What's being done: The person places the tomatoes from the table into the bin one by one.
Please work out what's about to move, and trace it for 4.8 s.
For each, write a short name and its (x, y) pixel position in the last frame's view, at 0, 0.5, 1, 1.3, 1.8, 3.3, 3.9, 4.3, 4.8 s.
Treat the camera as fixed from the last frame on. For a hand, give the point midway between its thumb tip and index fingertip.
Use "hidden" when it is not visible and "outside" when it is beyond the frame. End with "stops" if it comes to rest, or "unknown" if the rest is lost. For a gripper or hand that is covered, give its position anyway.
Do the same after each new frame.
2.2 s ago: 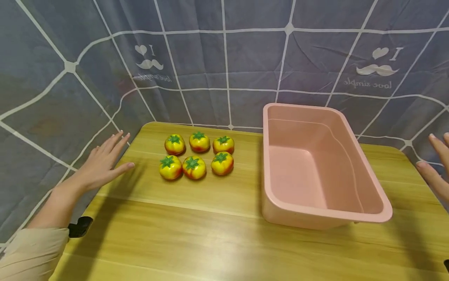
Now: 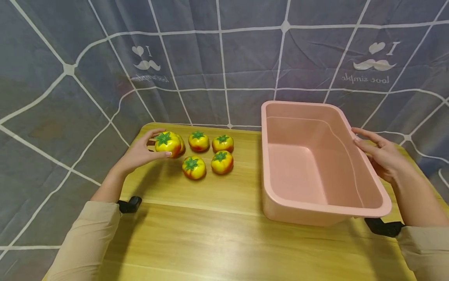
yellow-red tomato: (168, 144) (194, 131) (218, 125) (236, 125) (263, 132) (281, 161) stops
left hand: (165, 142) (192, 128) (219, 122) (239, 120) (266, 126) (268, 133) (198, 144) (191, 163) (193, 162)

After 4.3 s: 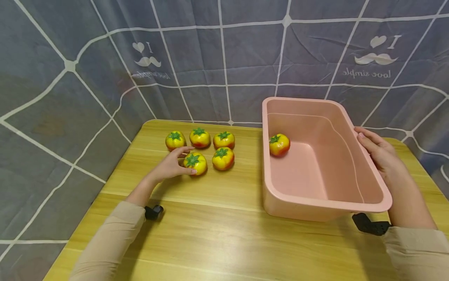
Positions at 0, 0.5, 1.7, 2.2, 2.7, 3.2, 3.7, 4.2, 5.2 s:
yellow-red tomato: (196, 164) (196, 162) (226, 131) (269, 124) (284, 128) (285, 132) (285, 134) (279, 156) (279, 156)
left hand: (192, 160) (195, 159) (228, 127) (268, 121) (285, 127) (287, 131) (288, 132) (276, 130) (220, 153)

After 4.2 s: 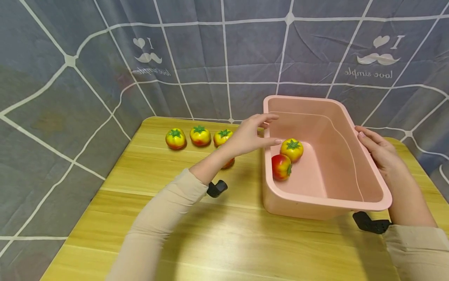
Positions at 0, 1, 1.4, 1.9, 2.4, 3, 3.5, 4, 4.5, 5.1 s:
yellow-red tomato: (229, 162) (224, 157) (226, 155) (227, 153) (232, 138) (241, 123) (254, 119) (266, 119) (276, 123) (276, 124)
left hand: (277, 129) (221, 152) (223, 153) (225, 151) (231, 136) (240, 121) (253, 117) (265, 117) (276, 121) (277, 123)

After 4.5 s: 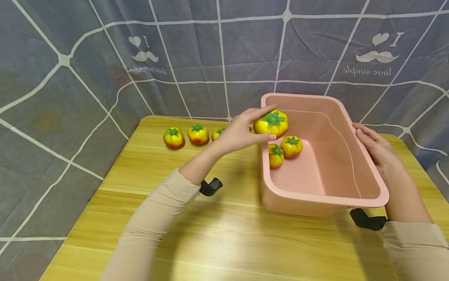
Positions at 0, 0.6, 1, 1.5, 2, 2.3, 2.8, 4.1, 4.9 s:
yellow-red tomato: (271, 124) (272, 125) (319, 191) stops
yellow-red tomato: (218, 134) (218, 134) (218, 134) (218, 134) (218, 134) (226, 137) (229, 141) (270, 124) (286, 138)
left hand: (272, 121) (274, 123) (272, 124) (237, 120) (225, 127) (225, 129) (228, 136) (271, 113) (283, 122)

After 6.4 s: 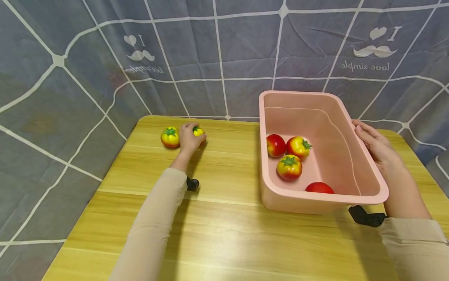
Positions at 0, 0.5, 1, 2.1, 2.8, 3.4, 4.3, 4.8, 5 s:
yellow-red tomato: (199, 134) (206, 138) (216, 132) (258, 111) (281, 135) (300, 172) stops
left hand: (199, 129) (210, 133) (221, 128) (269, 111) (292, 128) (246, 119) (169, 127) (167, 133) (168, 134)

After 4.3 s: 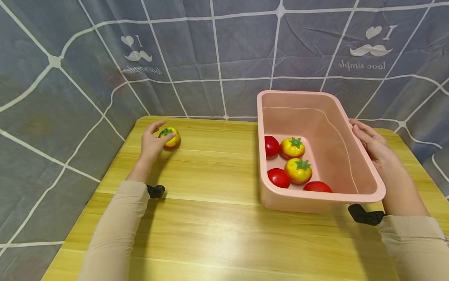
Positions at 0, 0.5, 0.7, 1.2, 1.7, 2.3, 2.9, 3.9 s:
yellow-red tomato: (169, 137) (169, 138) (169, 138) (174, 134) (191, 128) (211, 120) (236, 106) (282, 128)
left hand: (167, 128) (165, 134) (166, 134) (173, 132) (191, 126) (212, 118) (238, 104) (284, 126)

